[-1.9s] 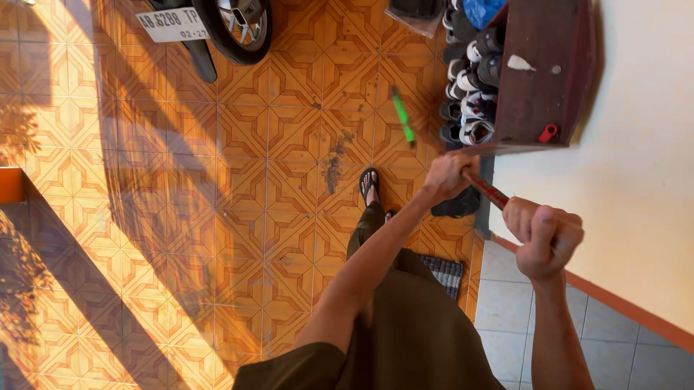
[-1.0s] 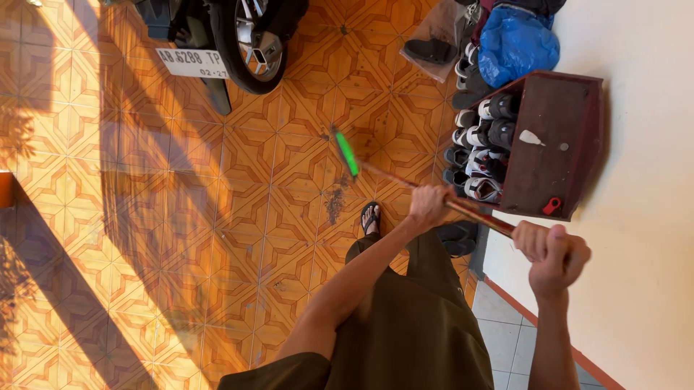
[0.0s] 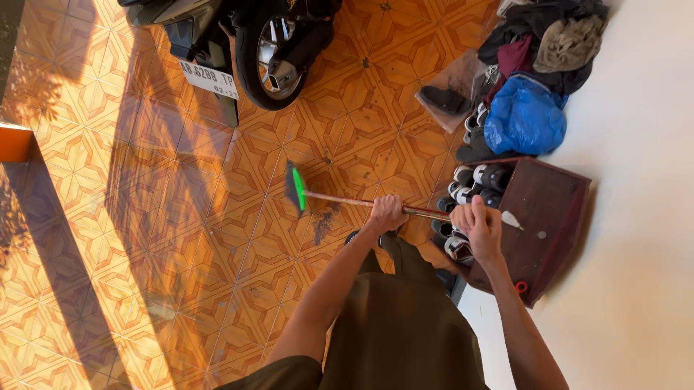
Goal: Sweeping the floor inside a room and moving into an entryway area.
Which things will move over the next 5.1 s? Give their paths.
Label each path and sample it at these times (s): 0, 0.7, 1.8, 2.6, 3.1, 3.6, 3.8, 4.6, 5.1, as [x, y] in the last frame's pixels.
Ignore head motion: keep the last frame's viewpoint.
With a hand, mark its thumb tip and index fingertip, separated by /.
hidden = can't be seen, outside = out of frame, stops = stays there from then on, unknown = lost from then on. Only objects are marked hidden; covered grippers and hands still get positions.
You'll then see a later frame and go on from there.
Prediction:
green-headed broom with long reddish handle: [369, 204] [438, 93] outside outside outside outside outside outside outside
left hand: [413, 211]/[404, 205] [475, 105]/[463, 115] outside/[490, 14] outside outside outside outside outside outside
right hand: [481, 200]/[478, 228] [505, 71]/[513, 109] outside outside outside outside outside outside outside

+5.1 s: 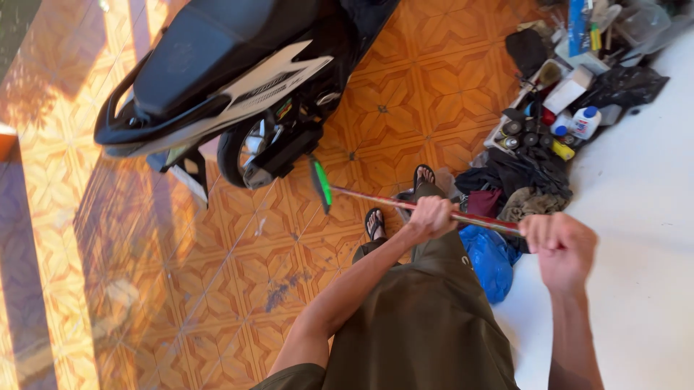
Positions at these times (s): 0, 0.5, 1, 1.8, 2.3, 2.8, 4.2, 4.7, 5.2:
green-headed broom with long reddish handle: [408, 206] [520, 80] outside outside outside outside outside [538, 89] [474, 163]
left hand: [458, 210]/[447, 217] [545, 113]/[525, 126] outside outside outside/[539, 16] [522, 8]/[518, 24] [637, 49]/[624, 56] [567, 128]/[559, 129] [507, 175]/[494, 179]
right hand: [574, 229]/[556, 255] [608, 128]/[596, 154] outside outside outside outside outside [662, 105]/[655, 135] [558, 177]/[556, 211]

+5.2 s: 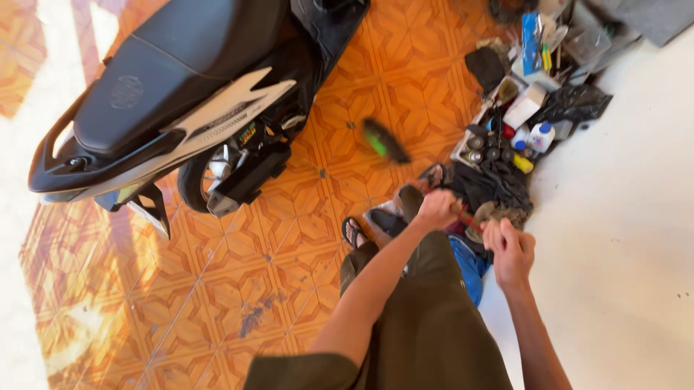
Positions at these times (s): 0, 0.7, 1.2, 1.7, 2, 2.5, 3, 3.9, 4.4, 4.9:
green-headed broom with long reddish handle: [432, 194] [383, 190] [359, 172] [308, 212] [323, 206] [301, 240] [262, 302] [230, 358] [216, 323] [132, 352]
left hand: [465, 200]/[454, 203] [407, 190]/[405, 190] [399, 166]/[394, 173] [348, 195]/[346, 202] [379, 186]/[373, 194] [349, 209]/[340, 220] [329, 254]/[313, 262] [274, 292]/[277, 307] [263, 248]/[268, 257] [188, 282]/[192, 288]
right hand: [506, 219]/[506, 252] [420, 210]/[427, 236] [387, 235]/[401, 250] [362, 208]/[383, 223] [396, 241]/[406, 239] [337, 264]/[353, 259] [326, 331]/[346, 330] [267, 373]/[284, 366] [193, 380]/[214, 374] [103, 380]/[129, 368]

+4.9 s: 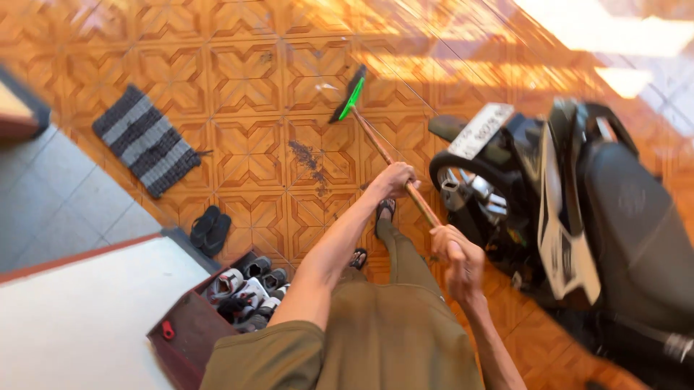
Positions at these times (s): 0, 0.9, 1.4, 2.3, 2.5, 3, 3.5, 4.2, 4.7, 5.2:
green-headed broom with long reddish handle: [390, 163] [337, 198] [312, 113] [264, 169] [239, 109] [150, 23] [167, 61] [326, 21] [374, 116] [282, 39]
left hand: [415, 187]/[407, 187] [341, 179]/[353, 186] [337, 101]/[347, 119] [280, 144]/[291, 152] [260, 92]/[274, 106] [202, 15]/[219, 42] [188, 69]/[203, 82] [389, 53]/[384, 69] [413, 170]/[398, 173] [313, 85]/[296, 85]
right hand: [448, 240]/[446, 256] [360, 186]/[383, 183] [347, 175]/[370, 166] [260, 127]/[289, 134] [237, 78]/[264, 86] outside [116, 45]/[147, 51] outside/[445, 24] [418, 114]/[402, 145] [314, 88]/[309, 96]

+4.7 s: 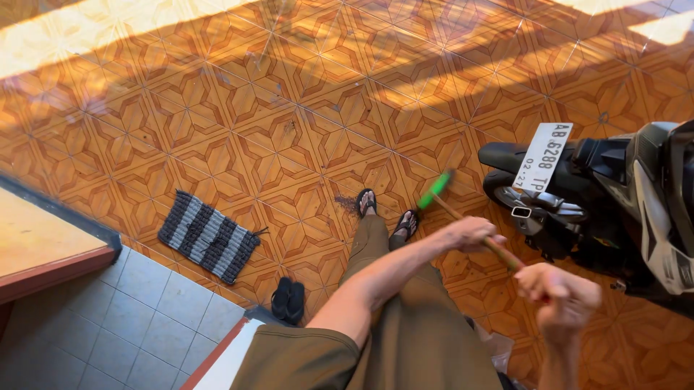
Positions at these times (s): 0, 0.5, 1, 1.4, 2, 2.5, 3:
green-headed broom with long reddish handle: [461, 219] [337, 156] [412, 103] [564, 4] outside outside outside
left hand: [503, 243]/[484, 244] [367, 175]/[351, 179] [444, 130]/[426, 141] [569, 64]/[539, 77] outside/[693, 40] outside outside
right hand: [560, 277]/[541, 297] [398, 215]/[395, 223] [542, 146]/[531, 172] outside/[683, 74] outside outside outside

